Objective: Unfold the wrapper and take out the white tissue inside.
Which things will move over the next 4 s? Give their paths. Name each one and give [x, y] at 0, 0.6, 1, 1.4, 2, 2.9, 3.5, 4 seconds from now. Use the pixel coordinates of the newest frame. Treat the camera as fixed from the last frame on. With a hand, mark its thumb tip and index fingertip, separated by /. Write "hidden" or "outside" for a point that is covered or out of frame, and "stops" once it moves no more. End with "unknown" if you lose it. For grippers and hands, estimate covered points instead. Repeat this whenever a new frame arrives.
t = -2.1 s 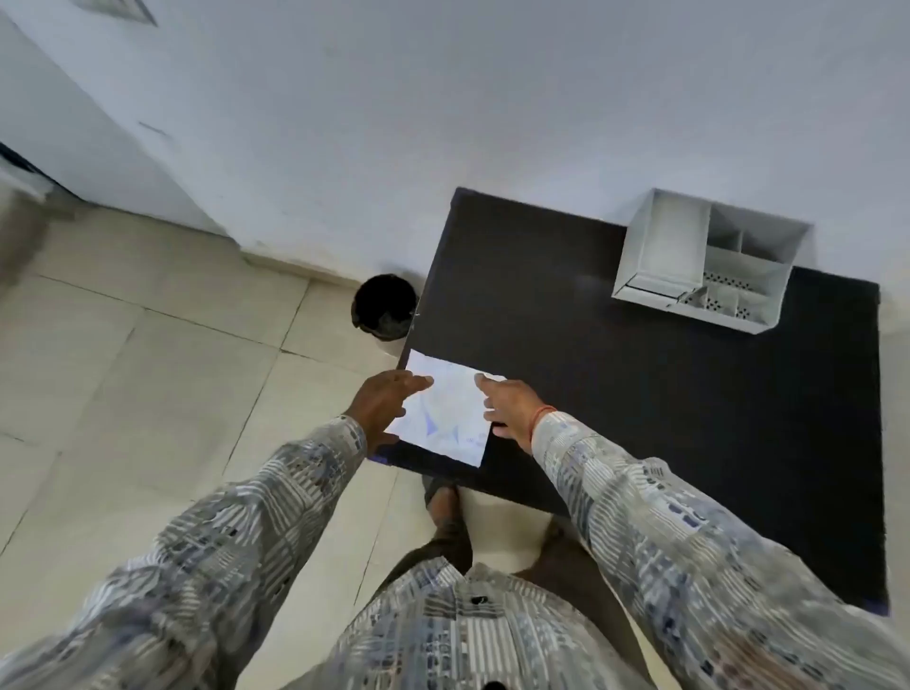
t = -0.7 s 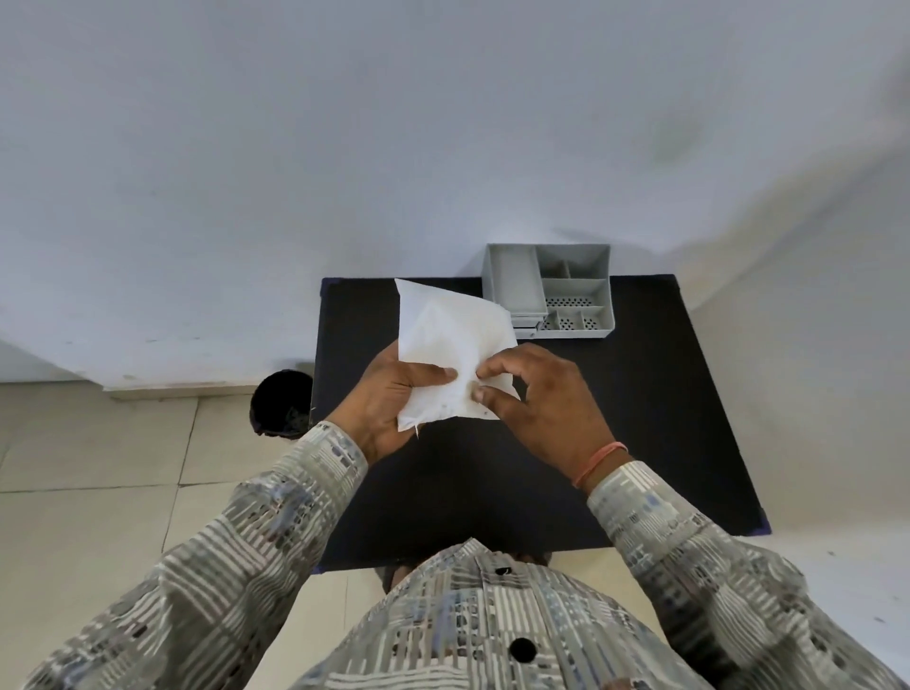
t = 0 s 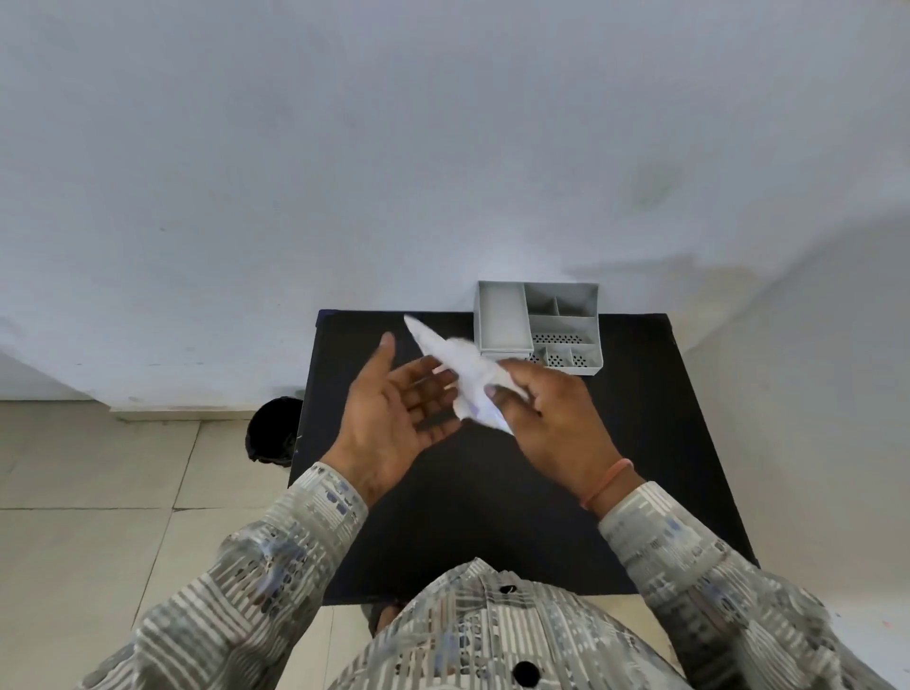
white paper wrapper with blue print: [469, 376] [434, 438] [409, 458] [397, 496] [388, 497] [379, 503] [363, 504] [352, 503]
left hand: [402, 347]/[439, 370] [394, 422]/[390, 426] [363, 446]/[376, 434] [360, 459]/[361, 465] [366, 471]/[357, 467] [351, 496]/[345, 486] [324, 503]/[318, 471] [357, 569]/[380, 532]
right hand: [500, 383]/[490, 370] [500, 452]/[492, 450] [451, 473]/[438, 465] [438, 487]/[424, 482] [420, 501]/[411, 496] [431, 504]/[433, 497] [448, 508]/[448, 500] [464, 506]/[481, 506]

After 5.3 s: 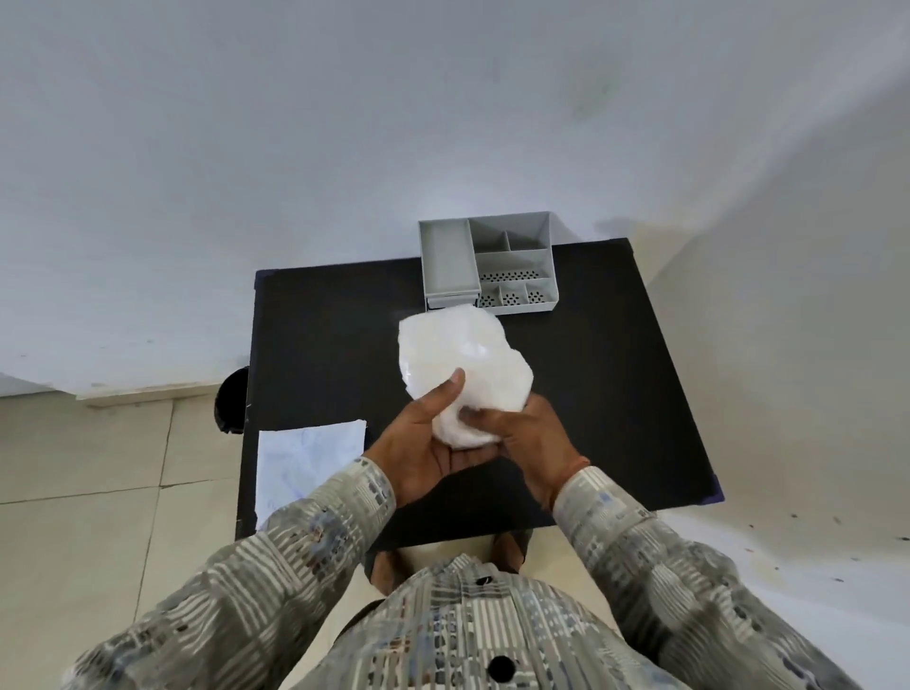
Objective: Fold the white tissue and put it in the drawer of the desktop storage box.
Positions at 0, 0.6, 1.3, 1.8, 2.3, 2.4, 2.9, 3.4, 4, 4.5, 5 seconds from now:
white tissue: [464, 370] [491, 360] [518, 357] [507, 371] [541, 319] [535, 326] [539, 342] [520, 362] [501, 352] [437, 338] [495, 335]
left hand: [469, 386]/[478, 383] [517, 386]/[495, 350] [534, 368]/[517, 355] [514, 328]/[486, 298] [520, 288]/[521, 300] [558, 345]/[543, 337] [551, 368]/[528, 336] [499, 323]/[507, 318] [490, 380]/[489, 358] [451, 371]/[449, 353] [423, 313]/[430, 327]
right hand: [464, 414]/[472, 387] [515, 352]/[506, 339] [536, 366]/[518, 356] [539, 370]/[524, 361] [561, 332]/[549, 327] [557, 333]/[544, 328] [557, 325]/[530, 319] [538, 379]/[517, 327] [482, 308]/[492, 265] [481, 329]/[455, 349] [505, 344]/[511, 324]

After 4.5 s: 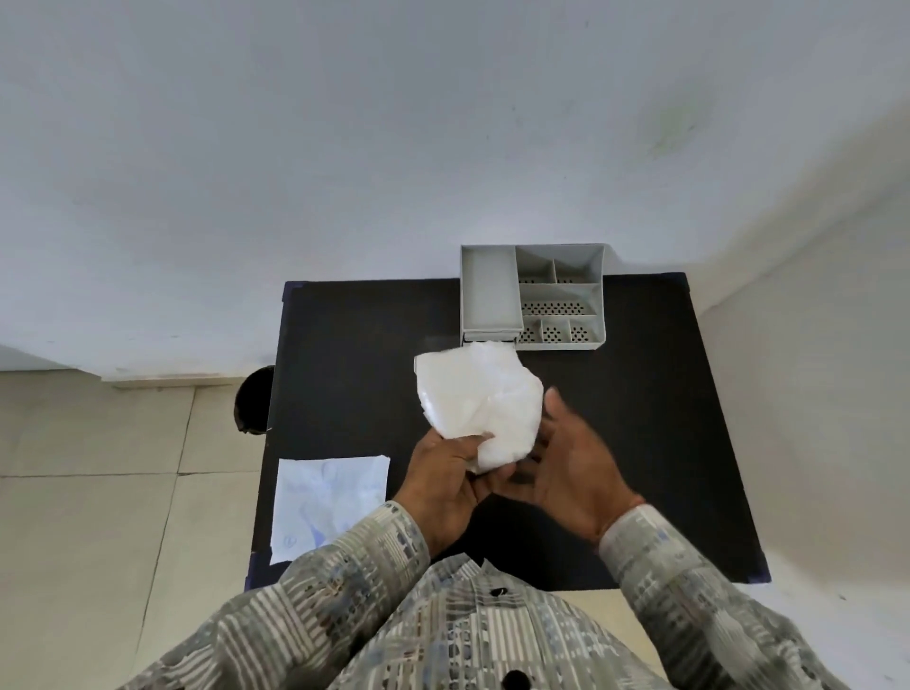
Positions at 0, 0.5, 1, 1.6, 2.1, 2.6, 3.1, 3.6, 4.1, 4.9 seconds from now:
white tissue: [481, 400] [542, 395] [566, 389] [571, 371] [556, 374] [528, 387] [514, 381] [506, 369] [496, 341] [501, 368]
small gray storage box drawer: [489, 337] [489, 337] [502, 333] [501, 352] [503, 354] [516, 322] stops
left hand: [494, 442]/[492, 416] [463, 360]/[468, 373] [489, 342]/[491, 340] [489, 398]/[478, 388] [486, 413]/[482, 401] [501, 382]/[509, 403] [509, 398]/[491, 378] [479, 391]/[476, 344] [490, 387]/[488, 359] [486, 366]/[477, 355]
right hand: [533, 399]/[499, 413] [554, 408]/[560, 383] [581, 395]/[582, 375] [584, 377]/[582, 355] [569, 381]/[566, 360] [543, 395]/[543, 374] [541, 392]/[536, 360] [532, 392]/[522, 375] [507, 383]/[495, 351] [525, 382]/[513, 363]

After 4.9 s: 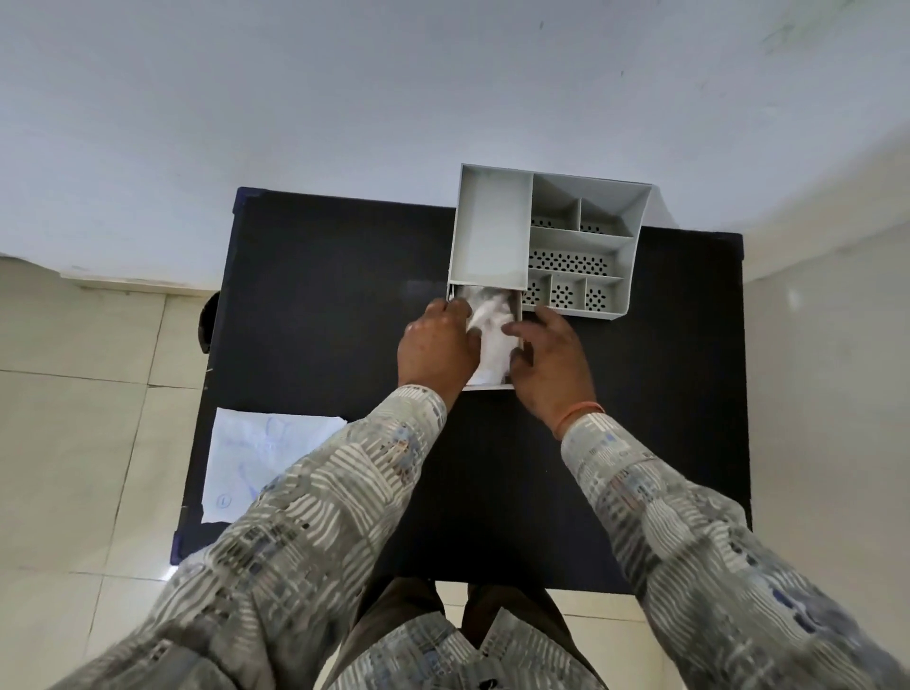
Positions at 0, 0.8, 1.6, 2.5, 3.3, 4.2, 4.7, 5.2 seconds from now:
white tissue: [491, 336] [488, 321] [488, 330] [467, 344] [473, 364] [485, 317] [483, 305] [482, 299]
small gray storage box drawer: [483, 339] [483, 339] [483, 339] [483, 339] [483, 339] [490, 323] [485, 310] [483, 304]
left hand: [472, 332]/[463, 315] [463, 344]/[475, 327] [461, 337]/[459, 296] [445, 350]/[451, 318] [462, 355]/[453, 313] [449, 355]/[471, 324] [448, 331]/[474, 296] [453, 344]/[464, 322]
right hand: [518, 358]/[506, 331] [493, 322]/[500, 323] [492, 346]/[506, 295] [474, 340]/[464, 295] [474, 339]/[460, 296] [508, 364]/[490, 329] [509, 344]/[500, 306] [495, 353]/[493, 329]

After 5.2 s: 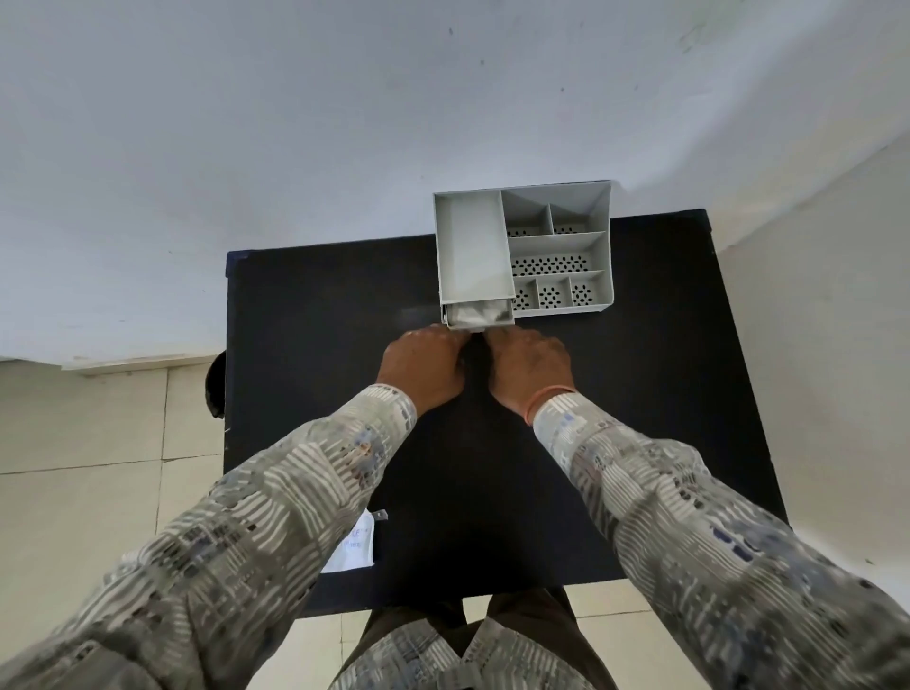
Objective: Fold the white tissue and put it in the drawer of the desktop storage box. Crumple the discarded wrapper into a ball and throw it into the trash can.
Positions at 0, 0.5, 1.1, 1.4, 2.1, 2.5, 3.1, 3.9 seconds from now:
white paper wrapper with blue print: [354, 543] [354, 543] [293, 528] [293, 542] [287, 670] outside outside outside
left hand: [457, 360]/[463, 338] [398, 407]/[379, 359] [336, 516]/[272, 479] [338, 522]/[282, 488] [320, 578]/[317, 540] outside outside outside
right hand: [498, 361]/[492, 339] [453, 390]/[451, 349] [340, 487]/[349, 478] [336, 495]/[342, 492] [331, 545]/[301, 522] outside outside [50, 367]/[56, 372]

